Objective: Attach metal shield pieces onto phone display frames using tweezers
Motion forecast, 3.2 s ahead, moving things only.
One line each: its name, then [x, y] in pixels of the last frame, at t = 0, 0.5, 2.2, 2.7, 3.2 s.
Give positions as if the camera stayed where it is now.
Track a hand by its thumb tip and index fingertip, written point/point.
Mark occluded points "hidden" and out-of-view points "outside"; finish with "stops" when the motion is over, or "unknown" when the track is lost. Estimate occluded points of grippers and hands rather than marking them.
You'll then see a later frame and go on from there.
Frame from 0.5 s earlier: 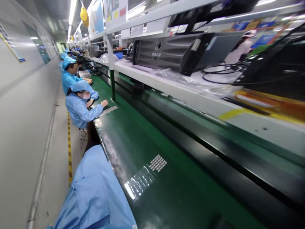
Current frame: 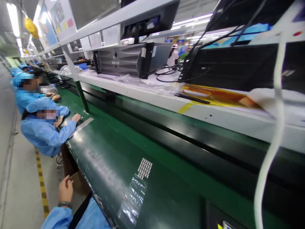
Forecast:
black foam tray: hidden [194, 206] [113, 163] stops
phone display frame with blue strips: hidden [197, 208] [115, 160] stops
black tweezers: [193, 99] [193, 99] [205, 88] [131, 145] [90, 176]
left hand: [70, 180]/[71, 177] [120, 149]/[122, 146] unknown

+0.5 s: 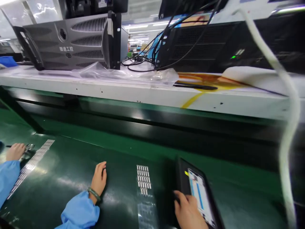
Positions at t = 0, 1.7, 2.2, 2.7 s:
black foam tray: [198, 196] [104, 203] stops
phone display frame with blue strips: [201, 197] [105, 195] stops
black tweezers: [195, 86] [195, 70] [127, 171] outside
right hand: [178, 199]/[175, 192] [200, 57]/[212, 77] unknown

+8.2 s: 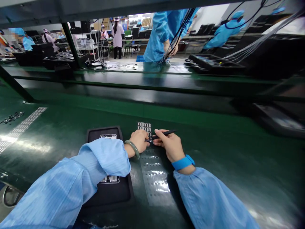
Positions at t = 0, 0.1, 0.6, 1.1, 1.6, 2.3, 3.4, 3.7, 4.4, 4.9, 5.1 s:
black tweezers: [161, 135] [161, 135] [162, 136] [161, 136] [166, 133] [127, 131] [120, 135] [121, 133] [121, 134] [118, 135] [121, 132]
small metal shield piece: hidden hidden hidden [148, 141] [151, 134] [107, 139] [107, 143] [107, 142] [108, 142] [106, 141] [105, 141]
left hand: [149, 144]/[149, 142] [149, 145]/[149, 142] [148, 147]/[149, 144] [151, 149]/[151, 143] [150, 145]/[147, 132] [109, 141]/[109, 145] [112, 162]/[108, 149] [112, 163]/[109, 150] unknown
right hand: [155, 130]/[158, 131] [154, 130]/[157, 131] [154, 132]/[155, 133] [154, 133]/[155, 132] [158, 127]/[158, 125] [115, 132]/[117, 128] [112, 134]/[116, 131] [111, 135]/[115, 133] [111, 135]/[115, 133] [110, 137]/[111, 136] [111, 133]/[113, 132]

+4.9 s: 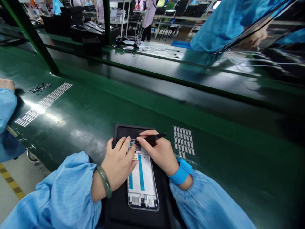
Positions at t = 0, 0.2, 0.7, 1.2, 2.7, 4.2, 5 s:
black tweezers: [151, 138] [157, 136] [151, 139] [150, 141] [149, 140] hidden [150, 136]

